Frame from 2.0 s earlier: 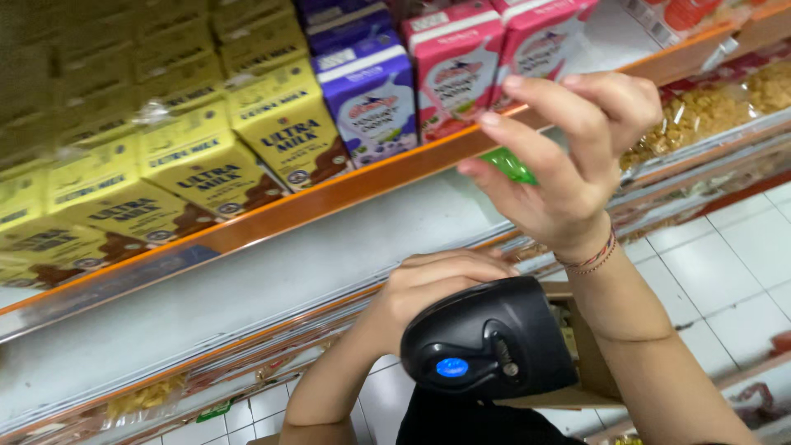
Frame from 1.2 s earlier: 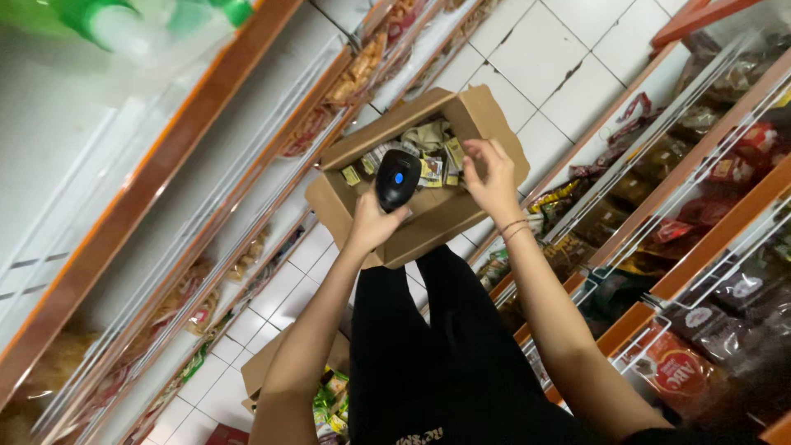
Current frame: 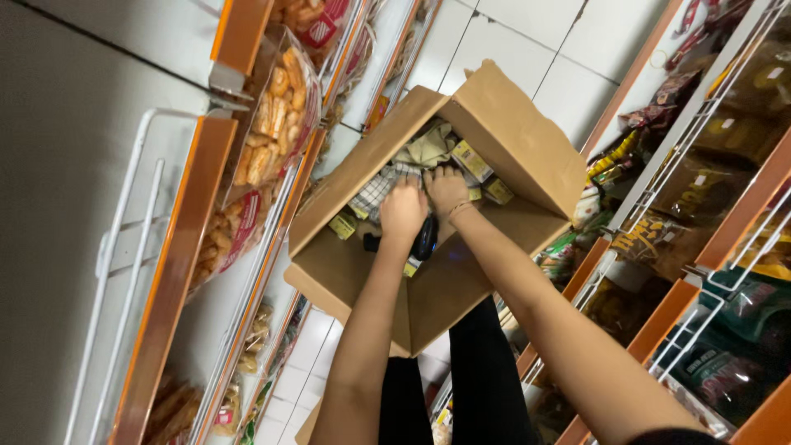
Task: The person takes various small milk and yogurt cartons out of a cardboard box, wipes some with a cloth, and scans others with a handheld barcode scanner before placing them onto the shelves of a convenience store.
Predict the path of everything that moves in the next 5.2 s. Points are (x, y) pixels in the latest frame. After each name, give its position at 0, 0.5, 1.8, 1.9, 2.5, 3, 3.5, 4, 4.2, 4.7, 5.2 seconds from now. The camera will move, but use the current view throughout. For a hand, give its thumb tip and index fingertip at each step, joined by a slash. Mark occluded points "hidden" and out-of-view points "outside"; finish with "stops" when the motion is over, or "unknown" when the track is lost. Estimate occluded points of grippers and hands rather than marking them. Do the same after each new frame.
pale green cloth: (429, 147) (422, 145) hidden hidden hidden hidden hidden hidden hidden (469, 224) (459, 160)
yellow Ultra Milk carton: (450, 189) (462, 193) hidden hidden hidden hidden hidden outside outside outside (686, 300)
left hand: (420, 194)/(414, 185) (427, 171)/(418, 154) outside outside outside outside (566, 393)/(543, 307) outside outside/(689, 444) (459, 209)/(459, 199) (452, 181)/(437, 156)
right hand: (433, 191)/(431, 176) (473, 225)/(478, 183) outside/(571, 366) outside/(570, 339) outside outside/(769, 319) outside outside/(643, 357) outside/(741, 271) outside/(718, 197) (674, 315)/(631, 234)

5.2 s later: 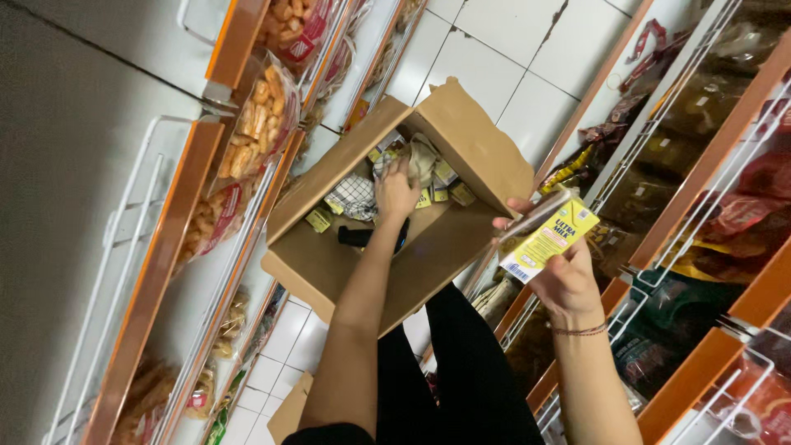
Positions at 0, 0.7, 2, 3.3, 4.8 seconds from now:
pale green cloth: (420, 158) hidden hidden hidden (381, 288)
black and white checkered cloth: (355, 194) (409, 175) (420, 179) (423, 228) (384, 160)
yellow Ultra Milk carton: (546, 232) (516, 221) (445, 244) (520, 226) (432, 213)
left hand: (418, 180)/(405, 158) (403, 221)/(393, 186) (394, 191)/(406, 174) (430, 238)/(419, 214) (423, 283)/(386, 228)
right hand: (556, 259)/(535, 204) (490, 228)/(518, 184) (460, 266)/(444, 188) (453, 263)/(488, 165) (447, 234)/(450, 149)

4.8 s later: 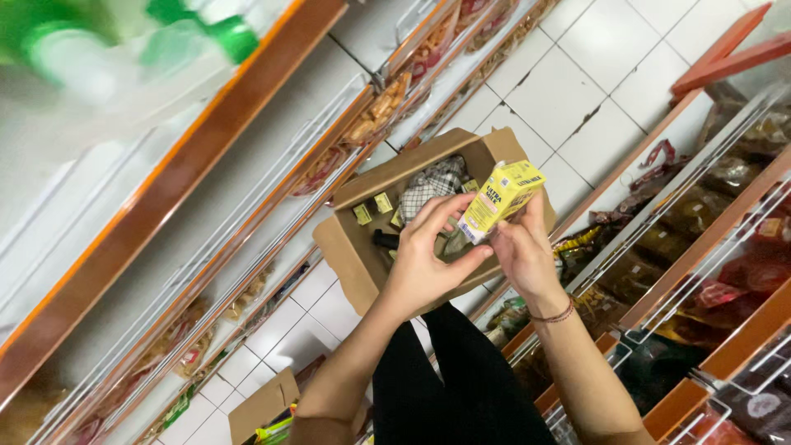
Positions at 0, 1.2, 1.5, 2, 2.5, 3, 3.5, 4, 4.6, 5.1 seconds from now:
yellow Ultra Milk carton: (501, 200) outside outside outside outside outside outside stops
yellow Ultra Milk carton: hidden hidden hidden hidden hidden hidden (427, 228) (427, 228) (427, 228) (457, 231)
left hand: (485, 247)/(472, 196) outside outside unknown
right hand: (500, 226)/(515, 166) outside outside unknown

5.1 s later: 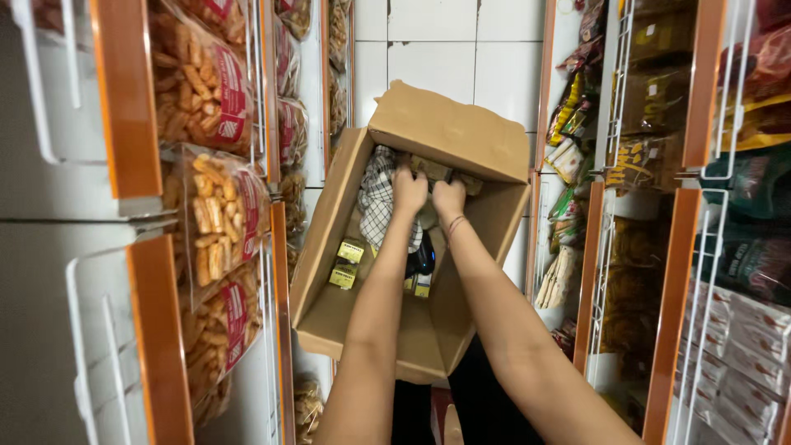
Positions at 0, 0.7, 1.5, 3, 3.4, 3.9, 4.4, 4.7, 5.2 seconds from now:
yellow Ultra Milk carton: (330, 242) (406, 193) hidden outside outside outside outside outside outside
left hand: (420, 170)/(408, 150) (401, 188)/(387, 168) unknown
right hand: (440, 172)/(445, 160) (438, 195)/(440, 167) outside unknown

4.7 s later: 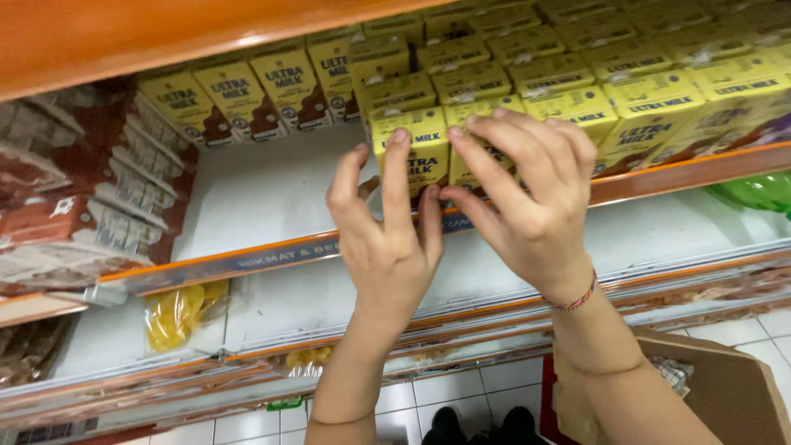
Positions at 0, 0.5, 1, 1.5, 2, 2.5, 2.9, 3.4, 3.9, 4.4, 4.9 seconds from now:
pale green cloth: hidden (710, 439) (710, 439) (710, 439) (710, 439) (710, 439) (710, 439) (616, 440) outside outside outside
yellow Ultra Milk carton: (413, 151) (367, 174) hidden hidden hidden hidden hidden hidden hidden hidden hidden
yellow Ultra Milk carton: hidden hidden hidden (731, 441) outside (651, 426) outside outside outside outside outside
left hand: (426, 185)/(401, 138) (567, 266)/(570, 245) outside (690, 441)/(693, 429) (594, 432)/(597, 429) (628, 424)/(635, 413) outside (594, 416)/(594, 414) outside/(757, 415) outside outside
right hand: (448, 189)/(456, 136) (599, 248)/(619, 229) outside outside outside outside outside outside outside outside outside

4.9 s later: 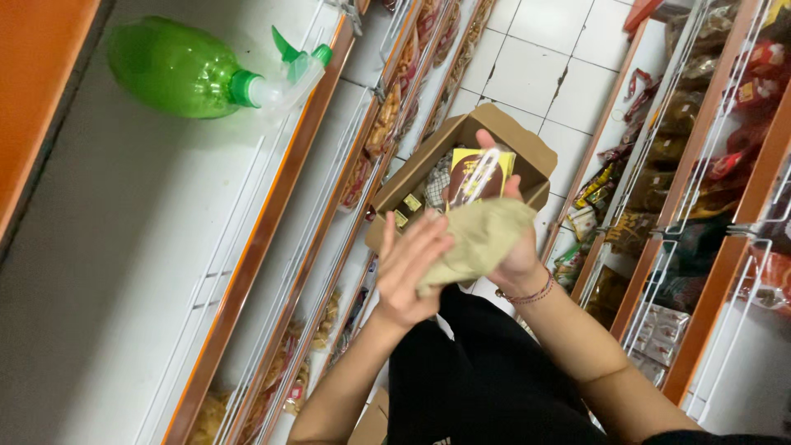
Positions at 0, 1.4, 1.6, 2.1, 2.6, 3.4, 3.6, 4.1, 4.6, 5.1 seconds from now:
pale green cloth: (480, 241) (426, 223) (400, 218) (412, 279) (430, 282) (446, 222) (453, 228) (482, 208) stops
black and white checkered cloth: (438, 183) (438, 183) (438, 183) (438, 183) (438, 183) (438, 183) (438, 183) (448, 203) (491, 217) (547, 240)
yellow Ultra Milk carton: (480, 180) (434, 254) (453, 233) (498, 199) (505, 214) (547, 190) (554, 208) (562, 245) (546, 257) (538, 204)
left hand: (440, 262)/(445, 232) (425, 242)/(411, 184) (432, 236)/(407, 181) (412, 276)/(417, 248) (453, 275)/(453, 231) (429, 224)/(440, 212) (451, 219)/(452, 211) (444, 234)/(457, 202) (472, 240)/(468, 207) (540, 288)/(551, 257)
right hand: (520, 174)/(481, 137) (456, 214)/(443, 202) (453, 230)/(440, 206) (544, 202)/(459, 172) (510, 236)/(477, 158) (500, 212)/(538, 170) (532, 228)/(559, 193) (542, 260)/(561, 241) (540, 272)/(542, 253) (541, 244)/(521, 219)

